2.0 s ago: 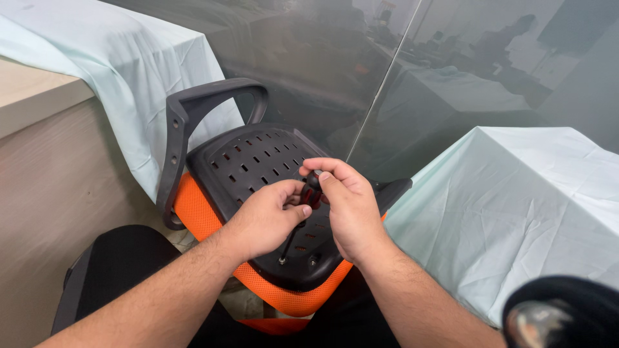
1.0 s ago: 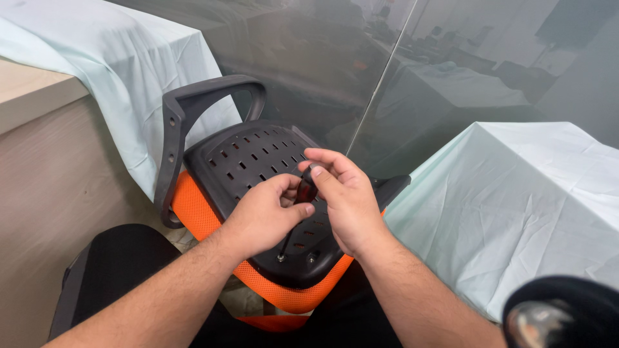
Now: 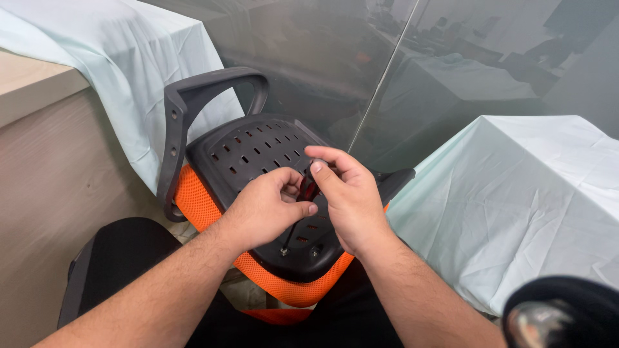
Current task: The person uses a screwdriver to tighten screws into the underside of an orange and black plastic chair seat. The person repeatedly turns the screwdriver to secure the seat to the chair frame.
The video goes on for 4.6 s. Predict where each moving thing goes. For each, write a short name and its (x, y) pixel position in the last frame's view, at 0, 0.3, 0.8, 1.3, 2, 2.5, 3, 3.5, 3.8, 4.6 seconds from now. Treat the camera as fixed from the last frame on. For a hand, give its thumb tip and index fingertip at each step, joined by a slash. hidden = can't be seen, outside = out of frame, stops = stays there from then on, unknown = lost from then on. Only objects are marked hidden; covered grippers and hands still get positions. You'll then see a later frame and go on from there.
left hand: (313, 210)/(304, 194) (311, 205)/(306, 190) (312, 199)/(314, 184) (311, 204)/(312, 189) (314, 203)/(317, 191) (304, 214)/(306, 196) (309, 214)/(308, 194) (314, 216)/(304, 199) (316, 208)/(318, 192) (316, 209)/(312, 197)
right hand: (317, 163)/(305, 152) (319, 163)/(307, 155) (323, 165)/(314, 147) (326, 167)/(308, 154) (326, 162)/(309, 154) (308, 179)/(304, 154) (308, 182)/(303, 158) (314, 172)/(306, 155) (327, 162)/(312, 150) (321, 160)/(310, 152)

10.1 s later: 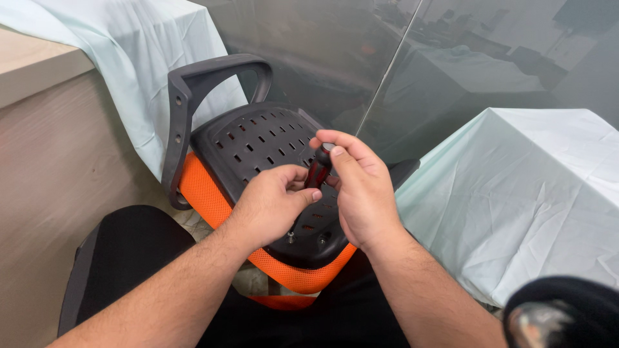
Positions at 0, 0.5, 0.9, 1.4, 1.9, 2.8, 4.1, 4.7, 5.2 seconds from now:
left hand: (321, 193)/(316, 182) (319, 202)/(309, 189) (323, 206)/(308, 195) (320, 198)/(319, 185) (293, 232)/(294, 227) (296, 231)/(297, 228) (294, 236)/(290, 230) stops
right hand: (337, 151)/(321, 139) (324, 151)/(314, 136) (323, 151)/(311, 137) (332, 150)/(324, 132) (327, 149)/(314, 129) (307, 152)/(299, 130) (322, 150)/(309, 127) (313, 150)/(311, 129) (318, 151)/(315, 132)

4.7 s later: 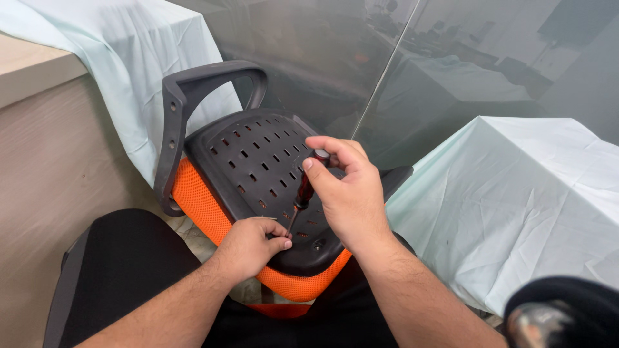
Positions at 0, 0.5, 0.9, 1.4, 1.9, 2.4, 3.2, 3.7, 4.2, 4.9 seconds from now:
left hand: (290, 245)/(287, 241) (288, 246)/(283, 242) (289, 247)/(284, 244) (294, 242)/(290, 236) (292, 242)/(293, 235) (290, 240)/(291, 234) (291, 237)/(294, 226) (287, 242)/(285, 233) (291, 240)/(286, 229) (286, 244)/(286, 234)
right hand: (307, 160)/(305, 139) (312, 161)/(310, 142) (316, 161)/(315, 140) (321, 157)/(317, 133) (317, 154)/(311, 136) (308, 153)/(304, 133) (321, 152)/(315, 127) (320, 150)/(307, 131) (310, 154)/(306, 135) (321, 153)/(308, 131)

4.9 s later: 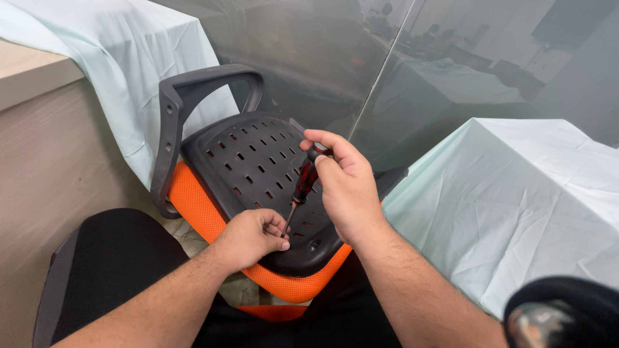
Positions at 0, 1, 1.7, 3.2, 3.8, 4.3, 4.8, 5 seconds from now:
left hand: (283, 246)/(283, 236) (287, 239)/(294, 230) (284, 243)/(282, 234) (286, 239)/(287, 231) (284, 242)/(279, 232) (288, 245)/(282, 238) (285, 242)/(283, 236) (287, 246)/(275, 238)
right hand: (316, 155)/(304, 133) (304, 159)/(301, 136) (312, 159)/(307, 142) (319, 152)/(310, 132) (304, 159)/(307, 136) (310, 167)/(311, 140) (305, 166)/(309, 136) (319, 167)/(315, 133)

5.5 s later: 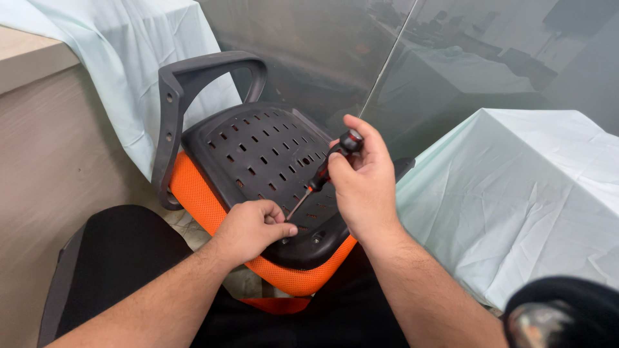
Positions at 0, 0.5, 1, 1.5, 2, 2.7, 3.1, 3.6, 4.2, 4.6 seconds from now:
red and black screwdriver: (322, 176) (342, 181) (344, 182) (342, 187) (340, 190) (337, 190) (334, 190) (328, 184) (331, 185) (347, 168)
small metal screw: (295, 231) (304, 234) (314, 238) hidden hidden (279, 221) (274, 218) (293, 220) (297, 215) (299, 211)
left hand: (290, 234)/(278, 230) (315, 242)/(309, 239) (313, 235)/(305, 236) (272, 223)/(270, 215) (269, 220)/(261, 217) (258, 228)/(265, 213) (270, 216)/(266, 212) (299, 210)/(290, 218) (302, 222)/(302, 218) (298, 222)/(300, 215)
right hand: (333, 154)/(344, 119) (355, 165)/(368, 135) (355, 164)/(368, 132) (354, 169)/(361, 140) (352, 172)/(358, 146) (349, 174)/(355, 147) (346, 171)/(357, 148) (340, 168)/(352, 146) (347, 170)/(357, 147) (369, 145)/(382, 116)

